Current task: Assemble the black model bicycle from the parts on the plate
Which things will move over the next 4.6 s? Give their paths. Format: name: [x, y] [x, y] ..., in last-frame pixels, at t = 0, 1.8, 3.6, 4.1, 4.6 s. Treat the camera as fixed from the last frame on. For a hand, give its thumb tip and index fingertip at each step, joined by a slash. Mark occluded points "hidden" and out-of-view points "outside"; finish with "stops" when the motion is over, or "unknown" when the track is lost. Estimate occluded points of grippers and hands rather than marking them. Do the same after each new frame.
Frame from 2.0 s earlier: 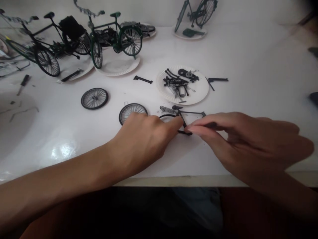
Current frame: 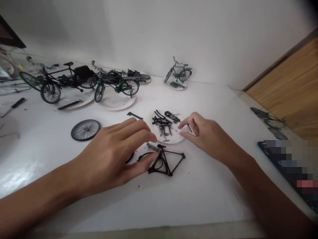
small black screwdriver: [189, 127] [194, 141] hidden hidden [193, 138]
left hand: [154, 153]/[155, 145] [155, 173]/[154, 158] [141, 160]/[146, 166] [141, 160]/[147, 167] [146, 161]/[147, 167]
right hand: [181, 133]/[188, 131] [179, 144]/[188, 147] unknown

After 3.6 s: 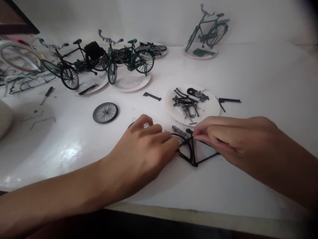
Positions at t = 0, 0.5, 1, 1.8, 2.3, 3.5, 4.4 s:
small black screwdriver: hidden hidden [237, 117] [281, 98] hidden hidden hidden
left hand: [163, 144]/[169, 150] [163, 144]/[170, 151] [169, 145]/[170, 152] [169, 146]/[169, 154] [166, 146]/[169, 154] stops

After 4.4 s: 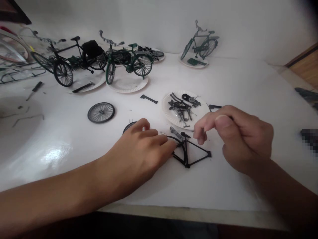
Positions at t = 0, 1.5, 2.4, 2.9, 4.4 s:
small black screwdriver: hidden hidden hidden [204, 129] [199, 133]
right hand: [213, 121]/[205, 135] [203, 129]/[200, 142] [200, 131]/[197, 142] [200, 129]/[189, 139] [199, 130]/[190, 120]

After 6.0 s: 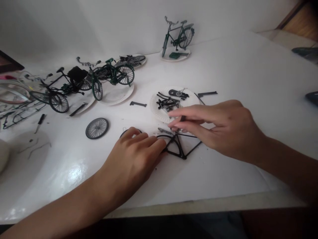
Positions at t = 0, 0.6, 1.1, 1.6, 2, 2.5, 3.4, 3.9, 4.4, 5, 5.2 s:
small black screwdriver: [182, 119] [184, 118] [188, 121] [181, 127] hidden hidden [195, 140] [193, 144] [196, 138] [191, 142] [189, 144]
left hand: [161, 148]/[161, 152] [161, 149]/[161, 152] [160, 150]/[160, 152] [156, 149]/[161, 151] [153, 149]/[160, 152] [153, 150]/[162, 151] [155, 150]/[159, 155] [156, 150]/[158, 156] [155, 151]/[160, 154] [155, 151]/[157, 156] [154, 151]/[156, 158]
right hand: [177, 123]/[170, 116] [175, 124]/[171, 120] [175, 124]/[173, 123] [181, 119]/[167, 118] [179, 121]/[172, 118] [180, 124]/[177, 124] [180, 142]/[183, 146] [178, 147]/[189, 150] [178, 142]/[182, 145] [180, 146]/[186, 147] [180, 159]/[197, 158]

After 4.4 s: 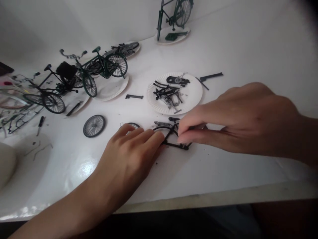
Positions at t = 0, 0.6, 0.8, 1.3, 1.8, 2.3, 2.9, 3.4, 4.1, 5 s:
black model bicycle frame: [176, 132] [176, 131] [176, 131] [176, 130] [185, 139] [183, 133] [190, 137] stops
small black screwdriver: [198, 127] [192, 132] [190, 134] [185, 138] [226, 56] hidden hidden hidden [233, 65] [233, 65]
black chain guard: [176, 80] [176, 80] [176, 80] [176, 80] [176, 80] [176, 80] [170, 79] [175, 79] [169, 80] [184, 83]
left hand: [155, 145]/[160, 148] [154, 145]/[157, 150] [154, 145]/[156, 152] [158, 142]/[157, 151] [165, 139]/[166, 136] [163, 138]/[163, 136] [179, 167]/[174, 135] [161, 136]/[157, 130] [169, 101]/[162, 98] [174, 157]/[152, 147]
right hand: [177, 134]/[183, 137] [179, 137]/[188, 139] [180, 153]/[201, 150] [179, 142]/[201, 157] [214, 62]/[213, 61] [223, 59]/[221, 54] [179, 81]/[173, 76] [183, 78]/[178, 82] [176, 89]/[192, 98] [181, 92]/[179, 85]

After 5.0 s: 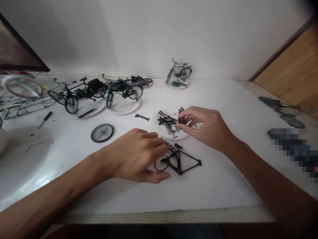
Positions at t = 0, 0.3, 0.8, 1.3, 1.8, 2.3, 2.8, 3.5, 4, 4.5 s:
black model bicycle frame: [179, 160] [179, 160] [179, 160] [179, 160] [179, 160] [179, 160] [179, 160] [178, 157] [178, 152] [182, 154]
black chain guard: [182, 119] [185, 114] [188, 118] [187, 120] [186, 123] [186, 123] [194, 104] [194, 103] [192, 108] [188, 110]
small silver chainring: hidden hidden [151, 142] [188, 178] [185, 175] [183, 174] [186, 166] stops
black rubber chain loop: [161, 163] [161, 163] [161, 163] hidden hidden hidden [161, 163] [158, 152] [165, 153] [173, 155]
left hand: [169, 170]/[152, 160] [150, 153]/[146, 156] [152, 142]/[150, 143] [181, 179]/[187, 175] [181, 177]/[185, 173] [180, 173]/[183, 172] [169, 175]/[170, 155] [159, 154]/[163, 155] [164, 156]/[161, 156] [169, 155]/[177, 146]
right hand: [179, 124]/[179, 119] [185, 120]/[182, 116] [186, 117]/[184, 119] [183, 116]/[180, 119] [180, 120]/[178, 122] [181, 119]/[178, 122] [189, 110]/[189, 101] [195, 107]/[192, 96] [193, 109]/[185, 108] [185, 114]/[180, 112]

